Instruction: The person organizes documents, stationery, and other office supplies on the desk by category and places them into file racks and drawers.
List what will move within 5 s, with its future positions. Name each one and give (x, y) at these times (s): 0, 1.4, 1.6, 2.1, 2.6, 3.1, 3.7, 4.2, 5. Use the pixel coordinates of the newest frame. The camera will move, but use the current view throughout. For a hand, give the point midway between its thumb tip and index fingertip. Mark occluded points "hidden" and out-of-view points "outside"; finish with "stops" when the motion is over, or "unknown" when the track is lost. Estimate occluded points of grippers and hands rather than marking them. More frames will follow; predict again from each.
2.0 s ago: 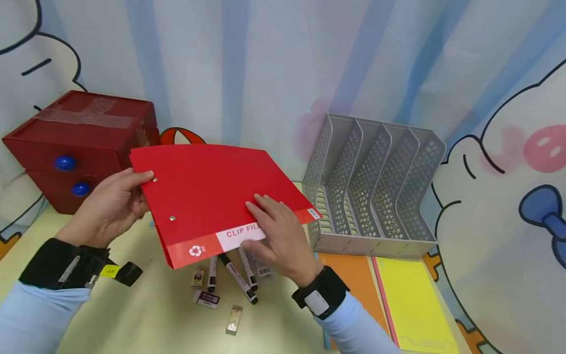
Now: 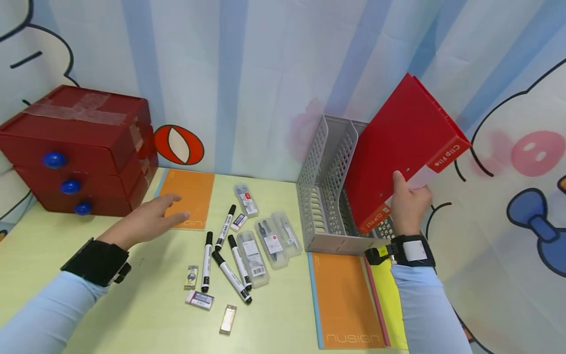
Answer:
red clip file: (402, 152) (382, 175) stops
orange notebook with blue spine: (187, 197) (187, 197) (187, 197) (187, 197) (187, 197) (187, 197) (185, 198) (186, 191) (250, 194)
left hand: (192, 205) (195, 213) (194, 213) (188, 209) (178, 204) (172, 213) (171, 213) (174, 197) (220, 207)
right hand: (391, 169) (374, 197) (374, 199) (378, 193) (283, 194) (221, 220) (207, 232) (213, 219) (266, 181)

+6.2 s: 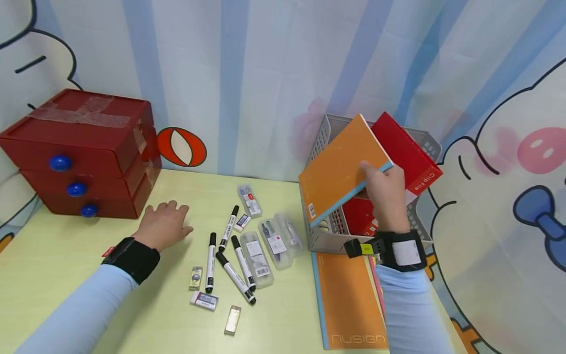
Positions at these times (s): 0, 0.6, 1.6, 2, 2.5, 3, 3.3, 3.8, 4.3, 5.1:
orange notebook with blue spine: (343, 170) (350, 180) (338, 177) stops
orange notebook with blue spine: (348, 299) (348, 299) (348, 299) (348, 299) (348, 299) (348, 299) (348, 299) (348, 299) (322, 313) (321, 307)
right hand: (354, 159) (357, 176) (339, 188) (340, 192) (336, 197) (341, 217) (352, 239) (340, 261) (329, 257) (329, 258)

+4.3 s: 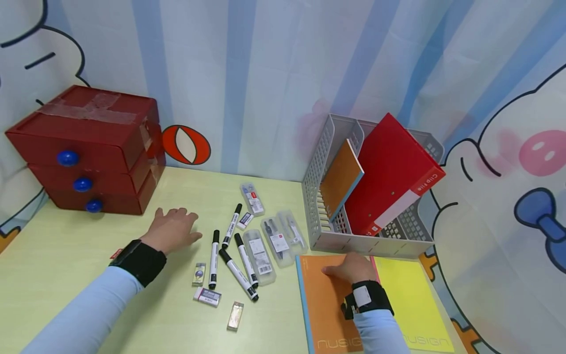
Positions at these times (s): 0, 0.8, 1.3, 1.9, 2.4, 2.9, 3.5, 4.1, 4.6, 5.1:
orange notebook with blue spine: (333, 303) (333, 302) (332, 301) (337, 294) (300, 262) (276, 255) (268, 216) (276, 179) (272, 173) (320, 167)
left hand: (204, 224) (204, 225) (205, 226) (208, 224) (228, 216) (250, 213) (245, 190) (262, 181) (275, 189) (249, 187)
right hand: (330, 256) (331, 258) (332, 250) (341, 241) (318, 219) (296, 207) (287, 195) (263, 194) (280, 189) (322, 183)

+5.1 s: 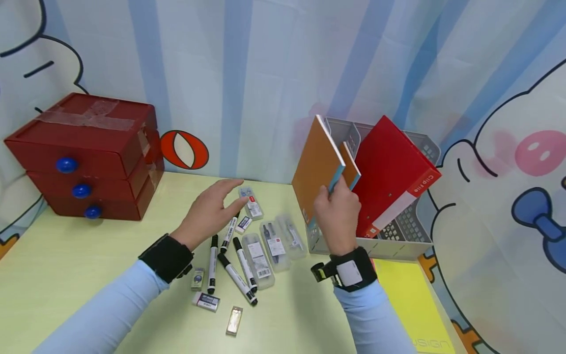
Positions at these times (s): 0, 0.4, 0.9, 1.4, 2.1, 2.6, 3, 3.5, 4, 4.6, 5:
orange notebook with blue spine: (317, 169) (351, 174) (344, 180) (336, 180) stops
yellow notebook with pink spine: (411, 305) (411, 305) (411, 305) (411, 305) (411, 305) (411, 305) (411, 305) (411, 305) (411, 305) (398, 303) (381, 303)
left hand: (247, 191) (207, 209) (194, 220) (195, 219) (200, 218) (202, 220) (203, 221) (204, 223) (206, 224) stops
right hand: (319, 185) (352, 181) (346, 185) (333, 193) (337, 201) (337, 201) (337, 206) (335, 217) (365, 238) (397, 273) (377, 271)

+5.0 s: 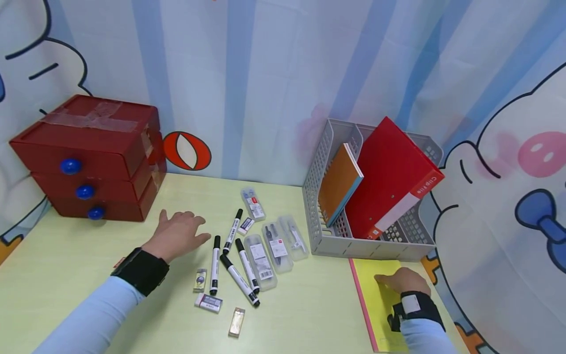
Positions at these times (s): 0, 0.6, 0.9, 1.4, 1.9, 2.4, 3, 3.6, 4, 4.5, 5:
yellow notebook with pink spine: (385, 305) (343, 302) (339, 301) (341, 296) (291, 255) (268, 252) (264, 221) (272, 191) (273, 203) (312, 194) (361, 172)
left hand: (212, 226) (211, 227) (212, 227) (215, 227) (242, 220) (248, 216) (246, 201) (270, 205) (273, 209) (248, 213) (229, 215)
right hand: (379, 273) (347, 268) (351, 270) (347, 256) (311, 224) (291, 219) (277, 213) (266, 210) (276, 208) (313, 194) (357, 174)

